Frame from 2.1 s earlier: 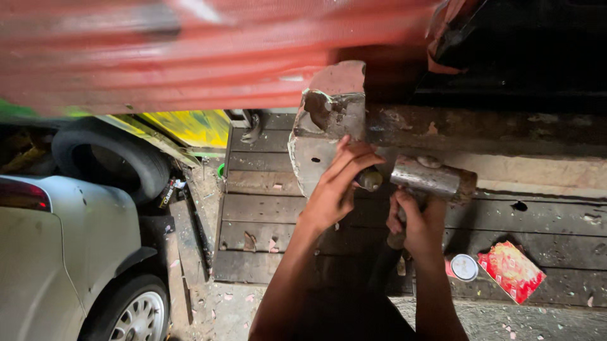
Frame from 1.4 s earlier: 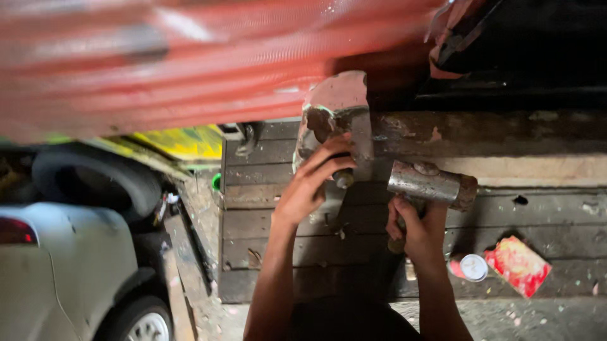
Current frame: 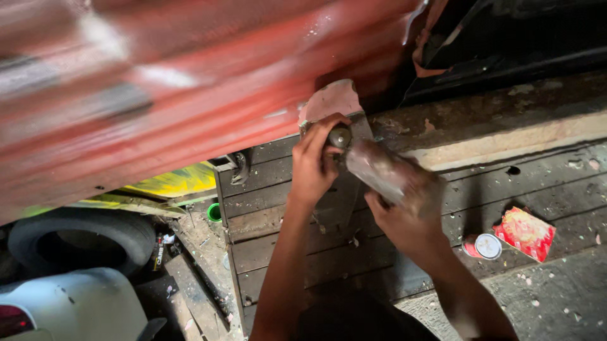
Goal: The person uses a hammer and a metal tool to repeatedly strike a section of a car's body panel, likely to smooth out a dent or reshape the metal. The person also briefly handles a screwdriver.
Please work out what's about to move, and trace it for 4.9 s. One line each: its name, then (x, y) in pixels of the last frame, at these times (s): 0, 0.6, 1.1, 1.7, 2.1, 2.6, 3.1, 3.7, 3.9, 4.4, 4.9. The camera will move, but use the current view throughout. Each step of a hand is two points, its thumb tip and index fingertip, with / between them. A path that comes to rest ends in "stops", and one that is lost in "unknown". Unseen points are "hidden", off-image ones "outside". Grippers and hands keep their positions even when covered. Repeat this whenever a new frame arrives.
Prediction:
short-handled metal sledgehammer: (396, 182) (392, 193) (416, 201) (437, 268) (412, 227) (388, 212) (390, 231) (417, 253) (410, 229) (406, 230) (438, 226)
black and yellow handled screwdriver: (340, 138) (345, 149) (348, 151) (345, 154) (338, 159) (348, 167) (347, 174) (344, 167) (345, 169) (345, 172) (345, 177)
left hand: (325, 153)/(344, 119) (333, 157)/(348, 131) (333, 159)/(349, 133) (330, 164)/(348, 137) (325, 165)/(341, 141) (332, 183)/(353, 154) (334, 184)/(352, 159) (329, 171)/(345, 149) (328, 174)/(348, 153) (327, 174)/(349, 154) (326, 178)/(348, 159)
right hand: (374, 192)/(376, 165) (372, 206)/(371, 181) (389, 208)/(393, 192) (387, 236)/(398, 213) (373, 218)/(385, 202) (368, 214)/(376, 209) (365, 227)/(372, 220) (386, 248)/(406, 225) (400, 242)/(411, 211) (394, 239)/(419, 211) (423, 214)/(436, 208)

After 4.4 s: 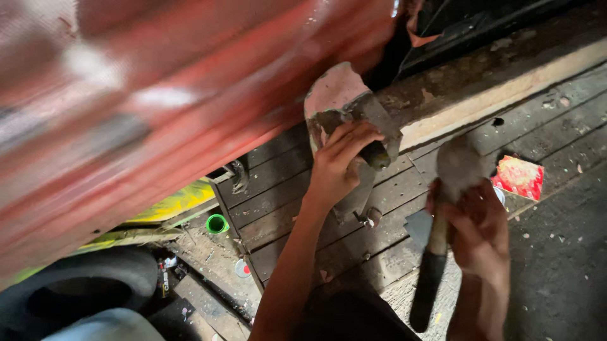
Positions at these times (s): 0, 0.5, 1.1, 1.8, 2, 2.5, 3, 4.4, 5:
short-handled metal sledgehammer: (448, 199) (470, 188) (446, 214) (426, 199) (476, 263) (464, 251) (437, 187) (483, 156) (462, 179)
black and yellow handled screwdriver: (374, 154) (375, 159) (370, 152) (366, 145) (365, 146) (365, 150) (373, 158) (394, 148) (411, 163)
left hand: (352, 160)/(379, 135) (353, 164)/(378, 140) (348, 158)/(372, 134) (348, 156)/(370, 127) (343, 155)/(368, 127) (345, 160)/(369, 134) (352, 164)/(375, 139) (383, 161)/(393, 128) (397, 177)/(410, 136)
right hand: (440, 210)/(454, 177) (453, 180)/(463, 170) (415, 216)/(432, 205) (407, 213)/(412, 211) (439, 230)/(443, 229) (430, 220)/(440, 217) (423, 205)/(429, 190) (483, 176)/(482, 179) (453, 197)/(461, 211)

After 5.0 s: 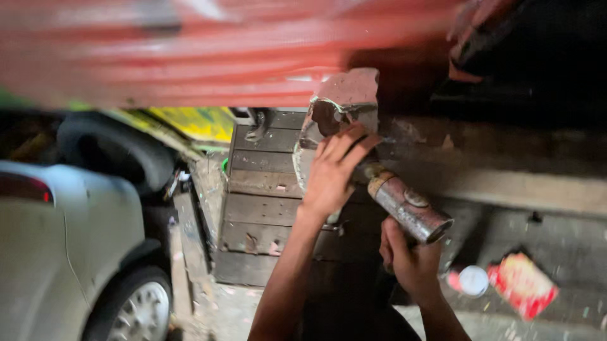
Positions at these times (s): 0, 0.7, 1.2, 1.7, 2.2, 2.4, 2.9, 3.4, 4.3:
short-handled metal sledgehammer: (407, 210) (379, 242) (362, 229) (360, 200) (400, 209) (382, 286) (373, 248) (422, 248) (398, 245)
black and yellow handled screwdriver: (366, 168) (350, 155) (349, 133) (351, 125) (355, 126) (358, 126) (356, 126) (314, 126) (323, 127)
left hand: (351, 176)/(375, 140) (334, 163)/(355, 137) (331, 138)/(354, 110) (335, 139)/(355, 105) (334, 135)/(356, 104) (337, 134)/(357, 106) (336, 130)/(358, 106) (302, 138)/(319, 104) (308, 134)/(334, 112)
right hand: (388, 221)/(389, 238) (354, 239)/(354, 251) (338, 226)/(340, 232) (335, 198)/(341, 202) (369, 206)/(367, 212) (358, 218)/(360, 219) (352, 213)/(357, 201) (388, 228)/(396, 230) (375, 236)/(386, 238)

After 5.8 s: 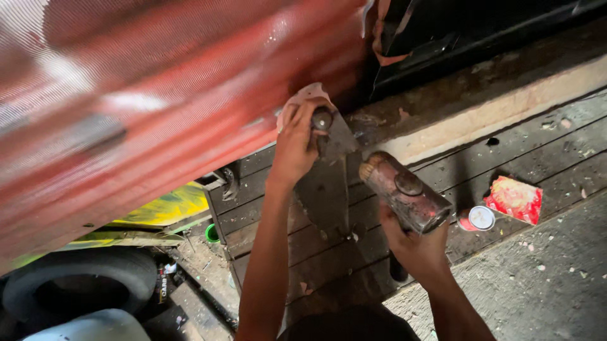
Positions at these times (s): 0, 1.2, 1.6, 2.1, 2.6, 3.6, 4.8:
short-handled metal sledgehammer: (404, 197) (428, 183) (429, 171) (508, 223) (494, 238) (444, 185) (396, 221)
black and yellow handled screwdriver: (322, 120) (329, 117) (325, 113) (330, 122) (330, 126) (314, 114) (287, 180)
left hand: (313, 135)/(325, 104) (315, 139)/(331, 105) (316, 132)/(328, 100) (316, 140)/(332, 110) (317, 144)/(332, 113) (305, 128)/(319, 97) (293, 193)/(277, 176)
right hand: (383, 213)/(388, 201) (369, 187)/(362, 172) (383, 173)/(382, 146) (437, 184)/(445, 173) (421, 184)/(429, 170) (414, 188)/(423, 187) (382, 221)/(388, 221)

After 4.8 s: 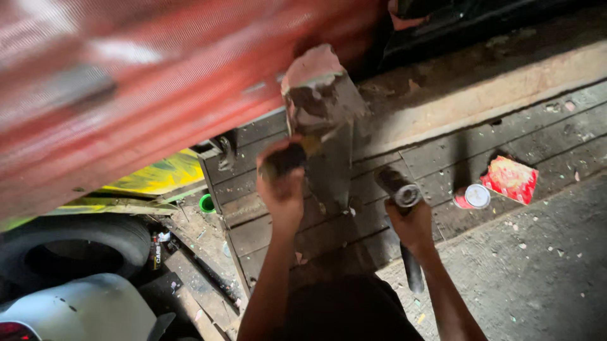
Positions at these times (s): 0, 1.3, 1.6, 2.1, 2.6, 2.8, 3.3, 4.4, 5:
short-handled metal sledgehammer: (402, 201) (388, 207) (385, 202) (384, 210) stops
black and yellow handled screwdriver: (296, 153) (359, 222) (359, 222) (360, 213) stops
left hand: (302, 168)/(284, 148) (367, 220)/(356, 216) (363, 226)/(359, 218) (368, 237)/(367, 238) (394, 278)/(397, 278) (429, 275)/(432, 274) (515, 295)/(521, 293) outside outside
right hand: (387, 200)/(393, 200) (384, 213)/(394, 193) (381, 212)/(389, 195) (398, 242)/(408, 228) (457, 315)/(477, 299) (505, 326)/(526, 310) (605, 338)/outside outside outside

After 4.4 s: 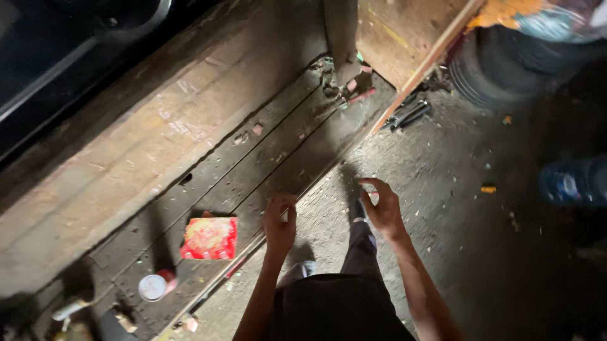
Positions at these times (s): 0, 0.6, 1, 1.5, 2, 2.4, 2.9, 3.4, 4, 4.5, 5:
short-handled metal sledgehammer: (78, 320) (78, 320) (78, 320) (78, 320) (78, 320) (78, 320) (78, 320) (78, 320) (71, 319) (77, 323) (26, 334)
red-handled screwdriver: (351, 100) (344, 104) (343, 104) (336, 120) (272, 221) (215, 339) outside outside outside outside outside
left hand: (291, 205)/(293, 201) (331, 150)/(331, 145) (324, 129)/(326, 125) (314, 153)/(314, 149) (265, 234)/(262, 230) outside/(214, 336) outside outside outside outside outside
right hand: (363, 192)/(361, 179) (355, 117)/(347, 102) (350, 105)/(342, 99) (346, 121)/(341, 116) (288, 212)/(279, 207) (238, 310)/(226, 310) outside outside (43, 339)/(63, 311) (43, 336)/(62, 326) outside

